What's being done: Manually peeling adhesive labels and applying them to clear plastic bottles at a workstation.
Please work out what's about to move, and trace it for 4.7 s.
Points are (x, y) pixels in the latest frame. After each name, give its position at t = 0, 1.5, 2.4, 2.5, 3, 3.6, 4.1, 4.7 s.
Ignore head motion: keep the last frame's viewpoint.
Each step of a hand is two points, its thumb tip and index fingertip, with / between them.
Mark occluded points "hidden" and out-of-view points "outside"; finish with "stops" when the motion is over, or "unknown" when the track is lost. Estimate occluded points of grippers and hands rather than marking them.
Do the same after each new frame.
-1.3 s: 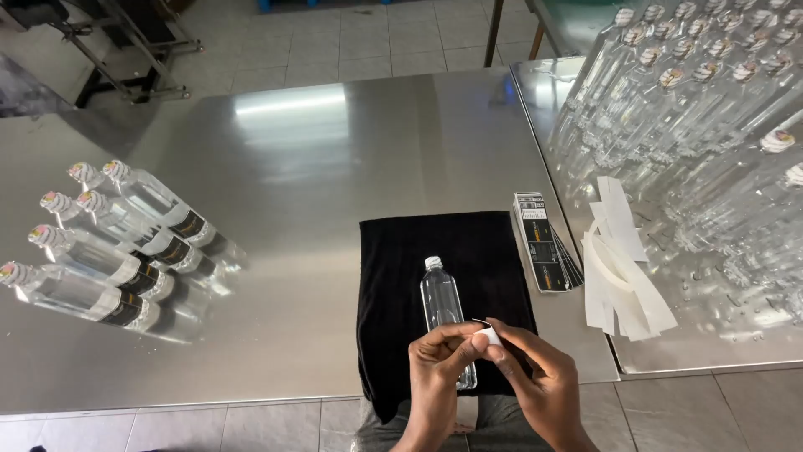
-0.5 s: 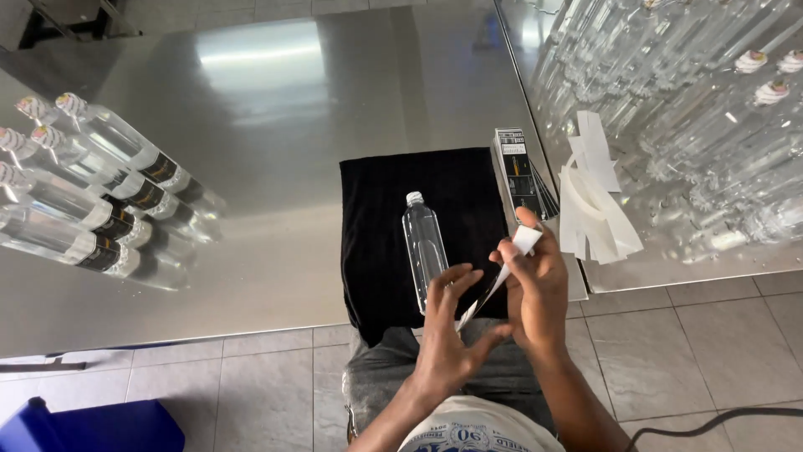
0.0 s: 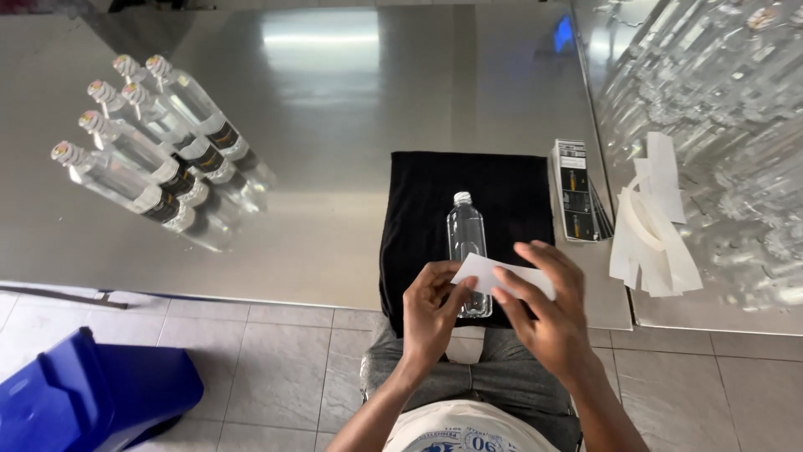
black adhesive label: (502, 276) (486, 307) (499, 298) (511, 290) (521, 296) outside (756, 275) (518, 241)
white backing paper strip: hidden hidden hidden hidden (513, 292) (677, 225) (667, 239) (667, 239)
left hand: (474, 280)/(467, 270) (471, 289)/(474, 281) (459, 318)/(459, 318) (510, 365)/(518, 335) (543, 326)/(558, 313) (633, 180)/(634, 190) (671, 262)/(684, 226) (490, 253)/(487, 232)
right hand: (495, 290)/(497, 270) (496, 290)/(493, 287) (550, 293)/(547, 285) (574, 298)/(567, 289) (551, 336)/(547, 328) outside (790, 302)/(789, 293) (530, 299)/(511, 289)

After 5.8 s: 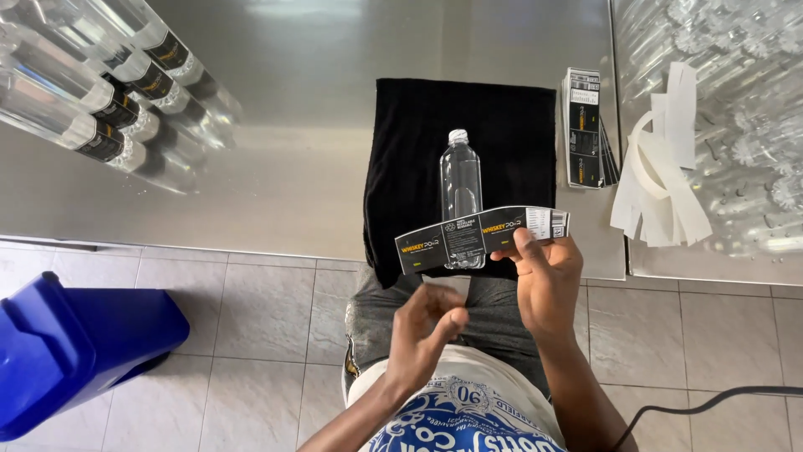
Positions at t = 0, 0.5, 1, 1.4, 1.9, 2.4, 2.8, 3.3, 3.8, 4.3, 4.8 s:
clear plastic bottle: (462, 198) (462, 198) (462, 198) (462, 198) (462, 198) (462, 198) (462, 198) (462, 199) (454, 215) (428, 225) (473, 244)
black adhesive label: (481, 236) (450, 223) (473, 233) (469, 233) (469, 231) (468, 232) (469, 233) (466, 227) (480, 258) (481, 245) (485, 287)
left hand: (463, 312)/(459, 304) (413, 220)/(423, 230) (435, 231)/(437, 246) (443, 229)/(439, 243) (443, 227)/(437, 243) (441, 224)/(439, 235) (446, 234)/(446, 226) (446, 231)/(446, 235) (359, 220)/(392, 203) (440, 215)/(399, 178) (508, 264)/(486, 196)
right hand: (519, 232)/(519, 228) (507, 243)/(499, 229) (525, 252)/(507, 238) (507, 231)/(500, 230) (503, 230)/(500, 229) (500, 229)/(499, 229) (492, 233)/(490, 229) (483, 248)/(524, 219) (507, 287)/(505, 211) (462, 275)/(487, 227) (469, 303)/(485, 218)

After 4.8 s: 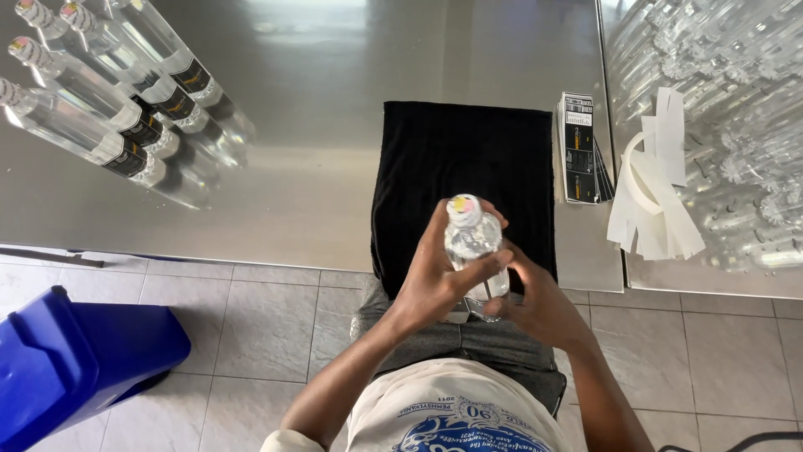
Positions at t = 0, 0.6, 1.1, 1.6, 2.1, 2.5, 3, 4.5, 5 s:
clear plastic bottle: (477, 255) (561, 242) (497, 312) (467, 294) (199, 181) (140, 117) hidden (142, 97) (142, 97)
black adhesive label: (489, 294) (482, 229) (473, 248) (421, 266) (235, 202) (171, 138) hidden (177, 129) (177, 129)
left hand: (511, 268)/(489, 208) (504, 275)/(491, 244) (478, 266)/(476, 244) (461, 280)/(432, 233) (263, 193)/(193, 187) (202, 138)/(135, 139) (224, 176)/(216, 161) (428, 269)/(430, 256) (433, 271)/(441, 260)
right hand: (474, 310)/(487, 231) (529, 252)/(558, 217) (466, 319)/(500, 293) (450, 315)/(472, 267) (477, 282)/(481, 242) (551, 274)/(560, 253) (774, 216)/outside (522, 201)/(534, 183) (609, 202)/(607, 185)

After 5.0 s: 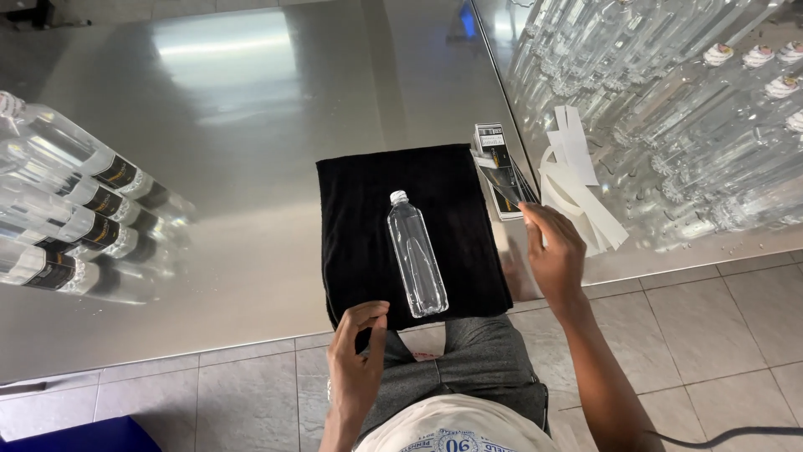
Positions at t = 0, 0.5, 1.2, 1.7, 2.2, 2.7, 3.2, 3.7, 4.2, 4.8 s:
black adhesive label: (506, 183) (476, 301) (446, 290) (458, 299) (456, 297) (446, 330) (452, 304) (452, 285) (445, 312) (450, 326)
left hand: (382, 321)/(387, 309) (467, 295)/(463, 266) (429, 280)/(431, 275) (441, 291)/(443, 288) (431, 288)/(437, 291) (436, 290)/(438, 283) (447, 303)/(442, 270) (421, 293)/(421, 283) (429, 298)/(434, 289) (440, 301)/(442, 294)
right hand: (530, 220)/(524, 205) (493, 282)/(497, 245) (464, 292)/(468, 275) (440, 297)/(442, 276) (456, 291)/(457, 260) (465, 285)/(457, 285) (494, 267)/(486, 264) (489, 290)/(506, 270) (444, 312)/(452, 283) (447, 310)/(447, 290)

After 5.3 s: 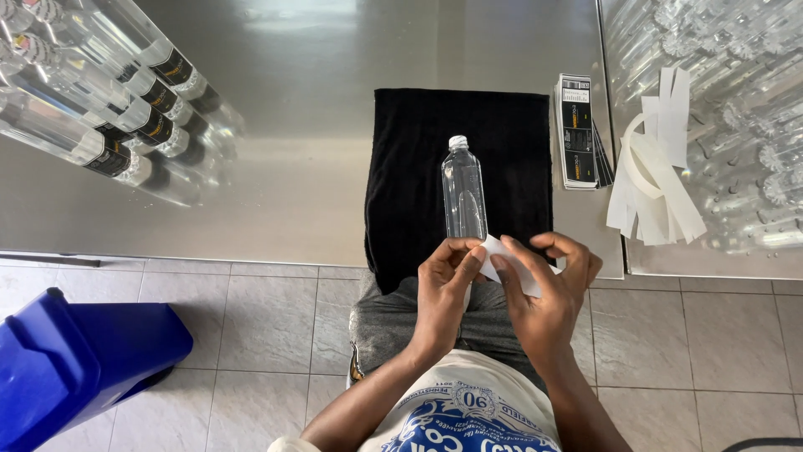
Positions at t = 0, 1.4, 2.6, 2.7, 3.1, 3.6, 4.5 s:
black adhesive label: (514, 266) (481, 294) (533, 251) (542, 247) (739, 262) (758, 249) (511, 214)
white backing paper strip: hidden hidden (527, 249) (533, 244) (578, 160) (667, 110) (654, 116)
left hand: (484, 248)/(489, 249) (497, 262)/(490, 226) (549, 247)/(549, 261) (545, 231)/(545, 252) (534, 128)/(545, 136) (686, 113)/(660, 87) (477, 190)/(480, 185)
right hand: (495, 255)/(502, 237) (530, 273)/(523, 261) (565, 279)/(562, 272) (569, 278)/(570, 268) (797, 342)/outside outside (606, 256)/(576, 258)

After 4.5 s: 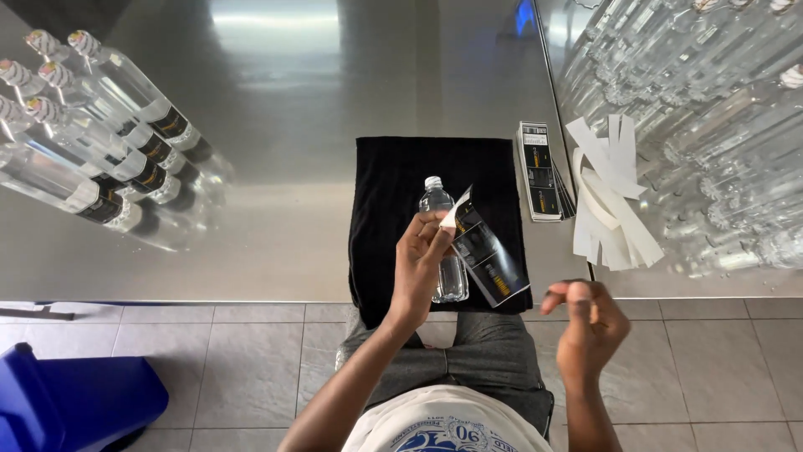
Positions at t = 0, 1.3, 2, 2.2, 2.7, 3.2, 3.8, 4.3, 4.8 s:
clear plastic bottle: (442, 239) (442, 239) (498, 228) (475, 229) (469, 230) stops
black adhesive label: (484, 249) (387, 251) (382, 260) (383, 260) (396, 264) (468, 252) (478, 254) stops
left hand: (451, 227)/(455, 223) (351, 263)/(363, 261) (348, 267)/(361, 266) (345, 270)/(358, 271) (366, 269)/(380, 269) (430, 252)/(440, 258) (451, 247)/(446, 261) stops
right hand: (572, 283)/(547, 288) (424, 301)/(458, 251) (489, 275)/(528, 243) (461, 277)/(502, 242) (477, 276)/(491, 249) (481, 295)/(493, 279) (508, 249)/(505, 251) (507, 255)/(506, 257) (507, 256)/(507, 257)

